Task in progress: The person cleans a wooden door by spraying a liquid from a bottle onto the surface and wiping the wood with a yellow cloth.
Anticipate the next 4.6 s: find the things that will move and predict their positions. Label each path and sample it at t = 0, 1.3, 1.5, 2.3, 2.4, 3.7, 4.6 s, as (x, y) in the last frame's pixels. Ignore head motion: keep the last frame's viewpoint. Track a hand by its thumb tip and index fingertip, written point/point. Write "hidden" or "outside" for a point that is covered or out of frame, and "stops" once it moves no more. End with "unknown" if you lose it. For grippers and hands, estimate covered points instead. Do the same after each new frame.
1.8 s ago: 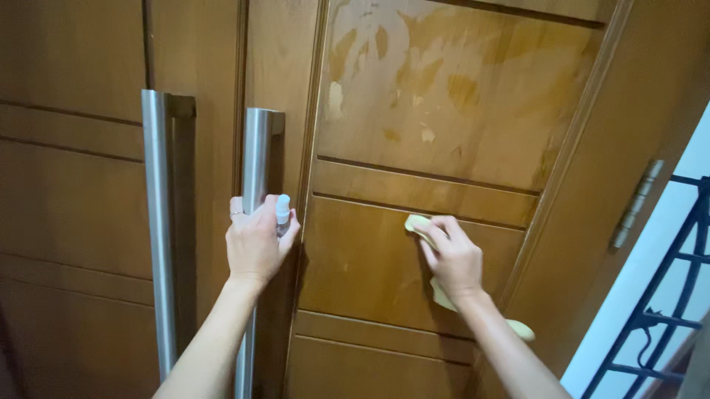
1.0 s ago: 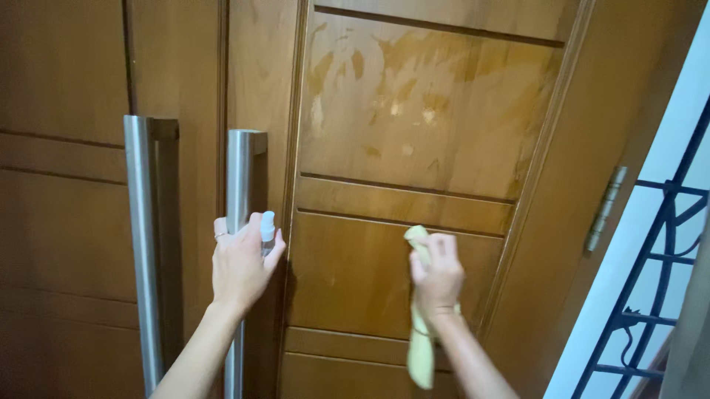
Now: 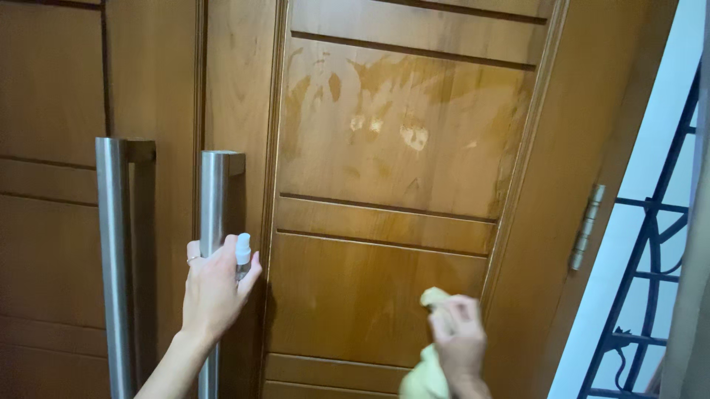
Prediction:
yellow cloth: (428, 360) (471, 324) (414, 327) (417, 333) (413, 323) (388, 391) outside
right hand: (434, 315)/(435, 303) (474, 294)/(479, 282) (419, 314)/(420, 301) (427, 271)/(431, 261) (419, 274)/(421, 263) (357, 315)/(364, 306) (349, 360)/(343, 346)

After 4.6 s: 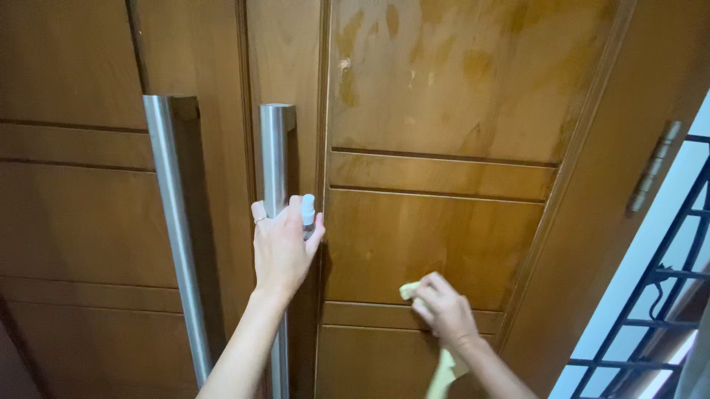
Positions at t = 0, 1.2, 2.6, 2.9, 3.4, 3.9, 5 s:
small spray bottle: (307, 217) (305, 220) (475, 341) (492, 338) (488, 328) (419, 214) (391, 207)
yellow cloth: (444, 360) (375, 364) (490, 392) (504, 393) (503, 368) (526, 334) (483, 311)
left hand: (319, 215)/(307, 207) (317, 219)/(305, 209) (484, 354)/(497, 316) (489, 346)/(506, 318) (485, 334)/(498, 314) (422, 227)/(422, 194) (398, 208)/(389, 201)
right hand: (412, 306)/(406, 294) (354, 317)/(346, 306) (509, 366)/(500, 350) (526, 366)/(511, 342) (516, 352)/(499, 327) (542, 316)/(554, 304) (473, 304)/(483, 300)

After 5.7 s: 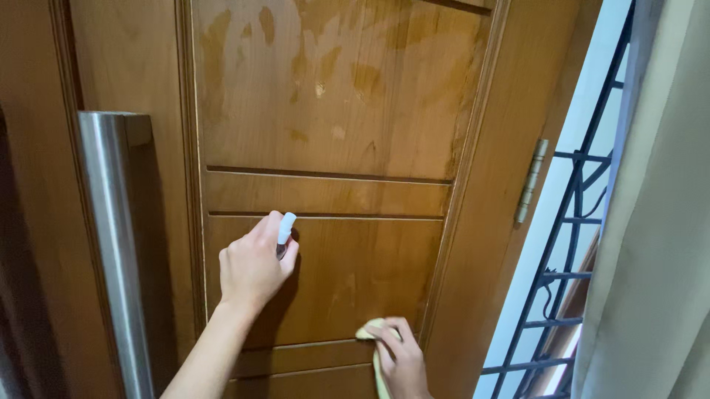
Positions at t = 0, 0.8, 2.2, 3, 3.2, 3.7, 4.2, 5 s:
small spray bottle: (284, 235) (283, 235) (284, 237) (281, 247) (232, 282) (92, 287) (130, 278) (136, 284)
yellow cloth: (377, 349) (397, 348) (411, 347) (376, 326) (313, 388) (359, 351) (301, 331) (230, 324)
left hand: (293, 237)/(279, 229) (289, 243)/(276, 234) (291, 241)/(278, 232) (279, 256)/(272, 241) (238, 291)/(231, 276) (120, 281)/(99, 274) (142, 278)/(119, 262) (152, 286)/(136, 264)
right hand: (383, 332)/(374, 328) (413, 294)/(413, 288) (416, 333)/(422, 330) (393, 295)/(401, 296) (324, 328)/(327, 323) (374, 272)/(380, 268) (299, 267)/(294, 253) (220, 239)/(213, 222)

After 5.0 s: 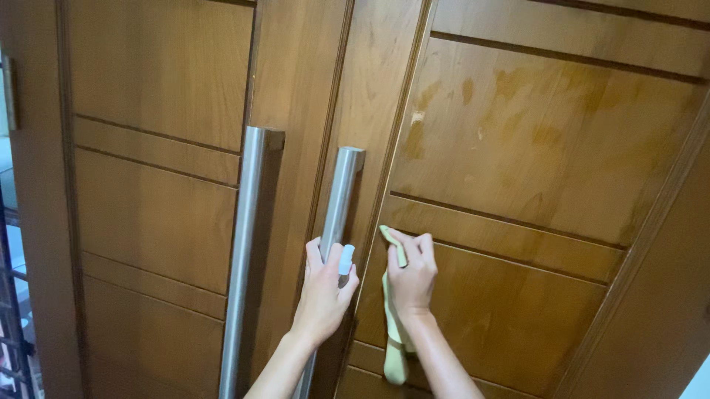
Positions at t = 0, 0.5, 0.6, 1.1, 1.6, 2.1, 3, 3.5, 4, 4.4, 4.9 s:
small spray bottle: (345, 265) (348, 266) (348, 268) (348, 265) (341, 278) (445, 335) outside outside (539, 186) (538, 117) (537, 120)
yellow cloth: (393, 316) (394, 312) (382, 331) (430, 355) (495, 388) outside outside outside (709, 322) outside outside
left hand: (354, 270)/(347, 251) (355, 271)/(347, 250) (355, 271)/(347, 252) (357, 271)/(349, 254) (353, 281)/(344, 267) (458, 339)/(449, 315) outside/(557, 394) outside (549, 196)/(549, 169) (545, 127)/(537, 109) (546, 129)/(528, 120)
right hand: (395, 248)/(394, 233) (396, 247)/(396, 233) (379, 265)/(378, 249) (416, 312)/(412, 299) (485, 380)/(477, 369) (568, 393)/(566, 382) outside outside outside outside outside

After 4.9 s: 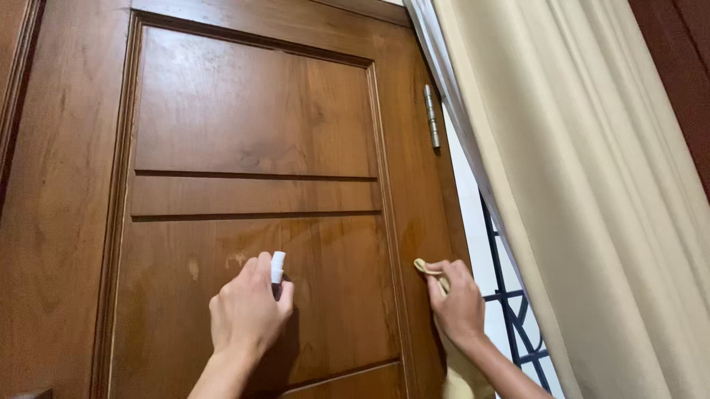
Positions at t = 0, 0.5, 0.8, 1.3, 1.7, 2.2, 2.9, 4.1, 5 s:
small spray bottle: (276, 274) (279, 273) (284, 271) (286, 272) (292, 273) (290, 269) (286, 244) stops
yellow cloth: (455, 349) (442, 346) (464, 339) (488, 370) (450, 323) (459, 300) (454, 289) (443, 277) (440, 319)
left hand: (287, 280)/(268, 276) (289, 282)/(269, 275) (293, 281)/(274, 275) (296, 282)/(274, 274) (299, 283)/(280, 275) (298, 278)/(281, 271) (294, 256)/(272, 252) (294, 255)/(272, 254) (292, 259)/(271, 259)
right hand: (432, 274)/(429, 269) (418, 256)/(420, 252) (449, 248)/(454, 248) (443, 282)/(443, 278) (431, 242)/(431, 241) (443, 220)/(442, 216) (431, 208)/(432, 206) (436, 203)/(437, 198) (420, 245)/(411, 241)

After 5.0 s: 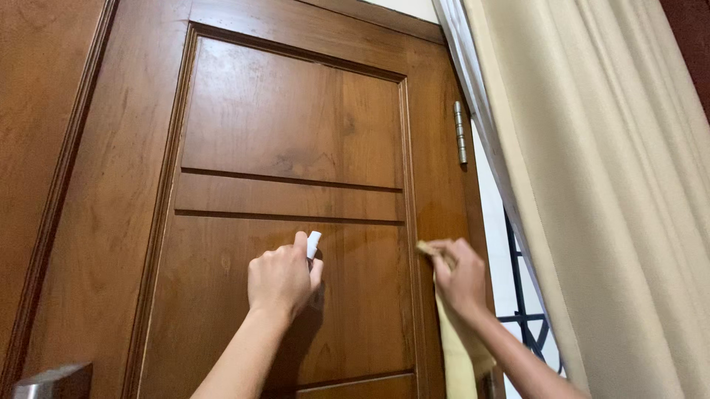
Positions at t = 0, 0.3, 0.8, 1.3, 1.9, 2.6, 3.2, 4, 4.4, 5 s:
small spray bottle: (312, 248) (313, 251) (312, 253) (312, 254) (311, 253) (369, 355) (432, 376) (437, 371) (415, 353) (316, 282)
yellow cloth: (457, 332) (502, 346) (486, 378) (460, 360) (458, 346) outside outside outside outside (468, 377)
left hand: (317, 259)/(297, 257) (317, 263)/(299, 258) (316, 263)/(298, 260) (316, 264)/(297, 261) (315, 264)/(297, 261) (369, 374)/(368, 334) (415, 398)/(433, 361) (427, 393)/(438, 356) (408, 373)/(409, 334) (318, 292)/(301, 282)
right hand: (441, 256)/(432, 252) (476, 267)/(471, 263) (453, 296)/(444, 291) (437, 273)/(430, 267) (443, 265)/(438, 259) (460, 353)/(451, 353) (469, 387)/outside (468, 391)/outside (467, 384)/outside (454, 304)/(450, 302)

